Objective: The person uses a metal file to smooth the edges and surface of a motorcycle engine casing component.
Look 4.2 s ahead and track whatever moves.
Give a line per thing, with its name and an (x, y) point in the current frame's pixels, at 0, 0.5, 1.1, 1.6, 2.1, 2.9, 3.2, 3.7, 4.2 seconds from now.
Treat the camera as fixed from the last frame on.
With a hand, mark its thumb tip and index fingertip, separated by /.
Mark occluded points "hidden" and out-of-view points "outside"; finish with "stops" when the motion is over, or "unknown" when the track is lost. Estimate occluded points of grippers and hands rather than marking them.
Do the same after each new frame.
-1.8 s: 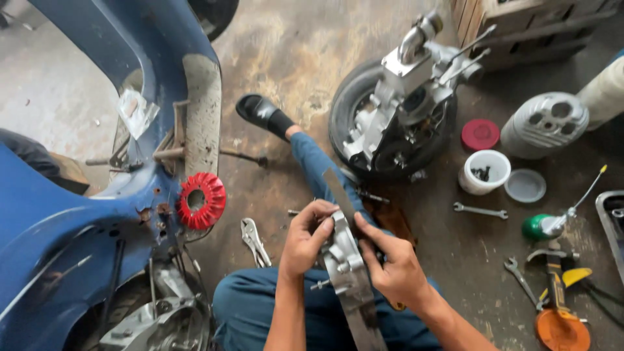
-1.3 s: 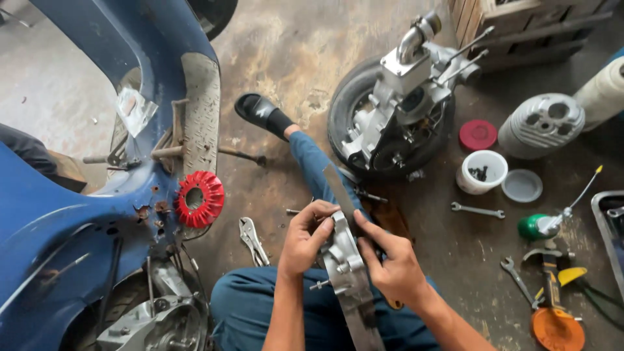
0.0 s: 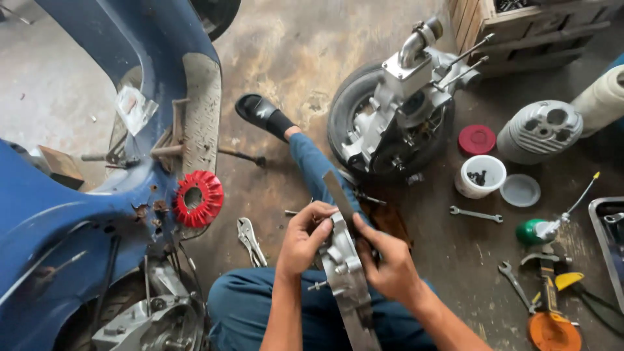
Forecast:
flat metal file with yellow handle: (359, 232) (360, 232) (366, 232) (362, 212) (367, 204) (367, 227) (361, 235) stops
right hand: (363, 248)/(356, 220) (364, 250)/(357, 221) (370, 247)/(360, 218) (356, 214)/(348, 209) (363, 200)/(353, 206) (368, 242)/(363, 206) (359, 252)/(358, 214) stops

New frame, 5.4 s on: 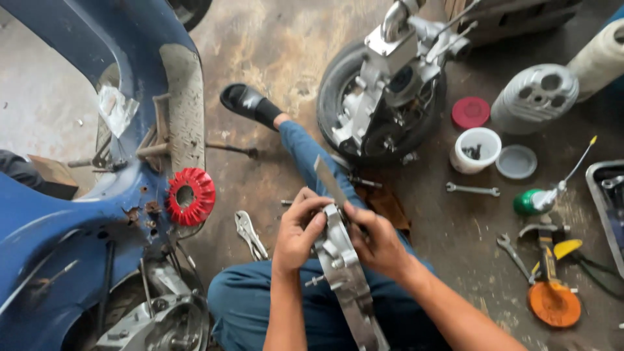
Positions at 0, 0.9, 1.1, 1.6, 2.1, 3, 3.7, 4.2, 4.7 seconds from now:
flat metal file with yellow handle: (353, 215) (352, 190) (351, 186) (351, 188) (352, 208) (350, 200) stops
silver engine casing half: (346, 279) (346, 275) (345, 274) (340, 269) (340, 267) (337, 263) (336, 261) (336, 263) (341, 262)
left hand: (325, 215)/(335, 203) (324, 213)/(325, 197) (323, 216)/(325, 203) (309, 235)/(313, 203) (321, 242)/(322, 191) (303, 226)/(307, 211) (303, 218)/(315, 215) (301, 218)/(312, 217) (308, 217)/(318, 218)
right hand: (350, 232)/(344, 207) (346, 208)/(333, 201) (339, 206)/(334, 200) (353, 201)/(338, 202) (341, 246)/(340, 241) (334, 228)/(334, 227) (340, 226)/(335, 227) (348, 213)/(348, 176) (350, 212)/(342, 185)

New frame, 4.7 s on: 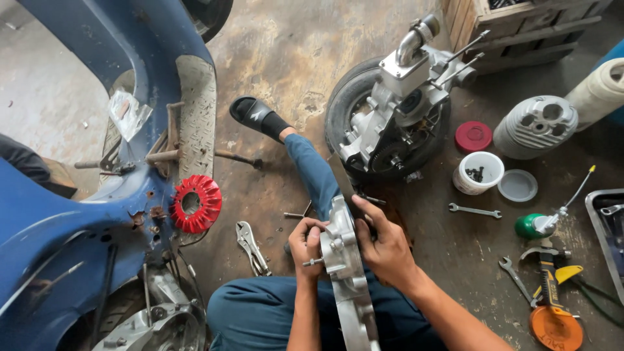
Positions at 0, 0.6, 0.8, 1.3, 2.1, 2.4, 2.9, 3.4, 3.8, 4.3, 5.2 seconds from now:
flat metal file with yellow handle: (358, 215) (360, 219) (360, 216) (363, 216) (368, 221) (369, 221) (369, 224) (367, 218) (368, 213) (369, 218) (371, 211)
left hand: (317, 229)/(326, 230) (319, 231)/(325, 232) (320, 233)/(326, 234) (325, 232)/(325, 235) (325, 235)/(326, 237) (327, 235)/(325, 241) (326, 236)/(323, 241) (325, 236)/(326, 237) (328, 239)/(324, 246) stops
right hand: (361, 226)/(355, 198) (362, 229)/(356, 205) (360, 222)/(356, 198) (366, 224)/(360, 201) (370, 232)/(369, 204) (370, 227)/(364, 202) (369, 228)/(363, 205) (368, 228)/(368, 199) (366, 215)/(361, 191) (366, 217)/(359, 195) (366, 207)/(360, 183)

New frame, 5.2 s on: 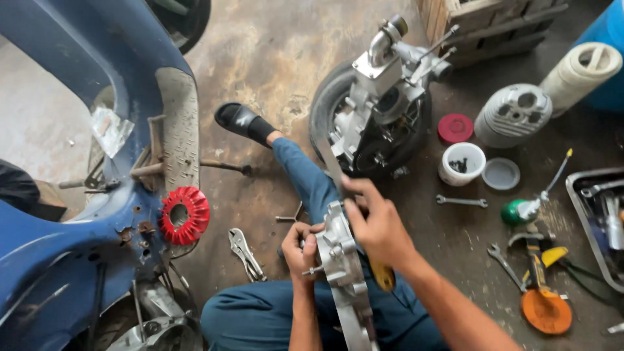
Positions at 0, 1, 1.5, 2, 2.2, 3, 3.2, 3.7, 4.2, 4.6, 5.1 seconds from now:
flat metal file with yellow handle: (352, 208) (344, 198) (348, 218) (341, 209) (340, 209) (342, 203) (345, 210) (355, 203) (345, 207) (344, 213) (345, 213)
right hand: (347, 204)/(340, 181) (332, 208)/(325, 202) (354, 228)/(348, 196) (349, 224)/(336, 202) (346, 223)/(336, 202) (349, 218)/(339, 196) (348, 220)/(338, 197) (358, 214)/(354, 190) (348, 222)/(344, 194) (346, 226)/(342, 199) (348, 223)/(342, 200)

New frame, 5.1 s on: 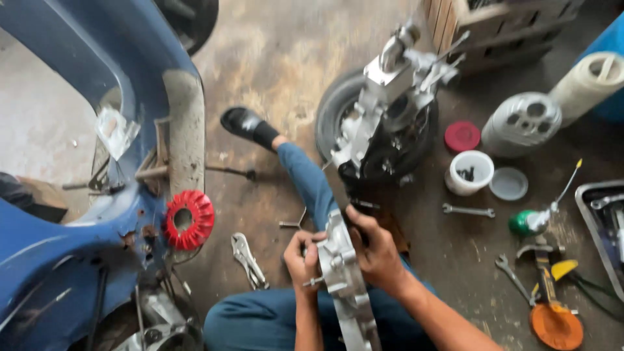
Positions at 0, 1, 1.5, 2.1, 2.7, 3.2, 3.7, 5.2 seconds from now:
flat metal file with yellow handle: (351, 221) (359, 188) (352, 209) (346, 205) (357, 188) (359, 192) (347, 181) (360, 226)
silver engine casing half: (346, 286) (346, 293) (346, 291) (344, 288) (322, 289) (329, 296) (314, 298) (310, 331)
left hand: (316, 246)/(313, 252) (314, 249)/(312, 255) (314, 249)/(309, 256) (315, 261)/(317, 245) (298, 245)/(307, 230) (307, 246)/(305, 237) (288, 243)/(300, 228) (292, 266)/(296, 284)
right hand: (354, 232)/(349, 209) (359, 197)/(358, 170) (344, 223)/(336, 206) (341, 215)/(335, 210) (346, 204)/(339, 196) (350, 204)/(343, 199) (333, 197)/(325, 190) (348, 236)/(345, 229)

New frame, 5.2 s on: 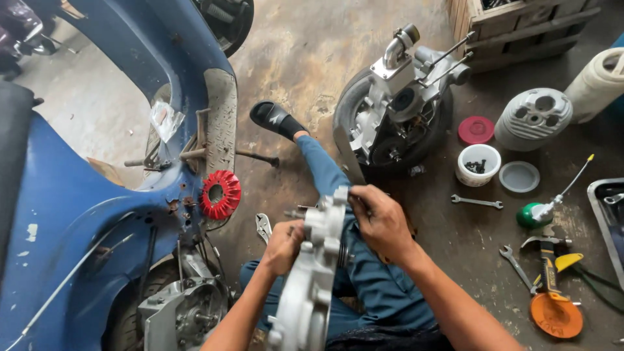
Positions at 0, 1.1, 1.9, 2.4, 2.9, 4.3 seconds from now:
flat metal file with yellow handle: (360, 190) (371, 177) (370, 175) (373, 191) (369, 203) (366, 211)
silver engine casing half: (312, 276) (358, 249) (296, 230) (279, 225) (278, 224) (273, 219)
left hand: (303, 225)/(306, 245) (335, 201)/(338, 215) (295, 189)/(316, 186) (298, 179)/(304, 186) (296, 183)/(309, 197) (261, 165)/(298, 187)
right hand: (348, 197)/(347, 192) (364, 184)/(359, 175) (361, 179)/(359, 175) (372, 199)/(371, 173) (370, 206)/(366, 181) (363, 210)/(359, 188)

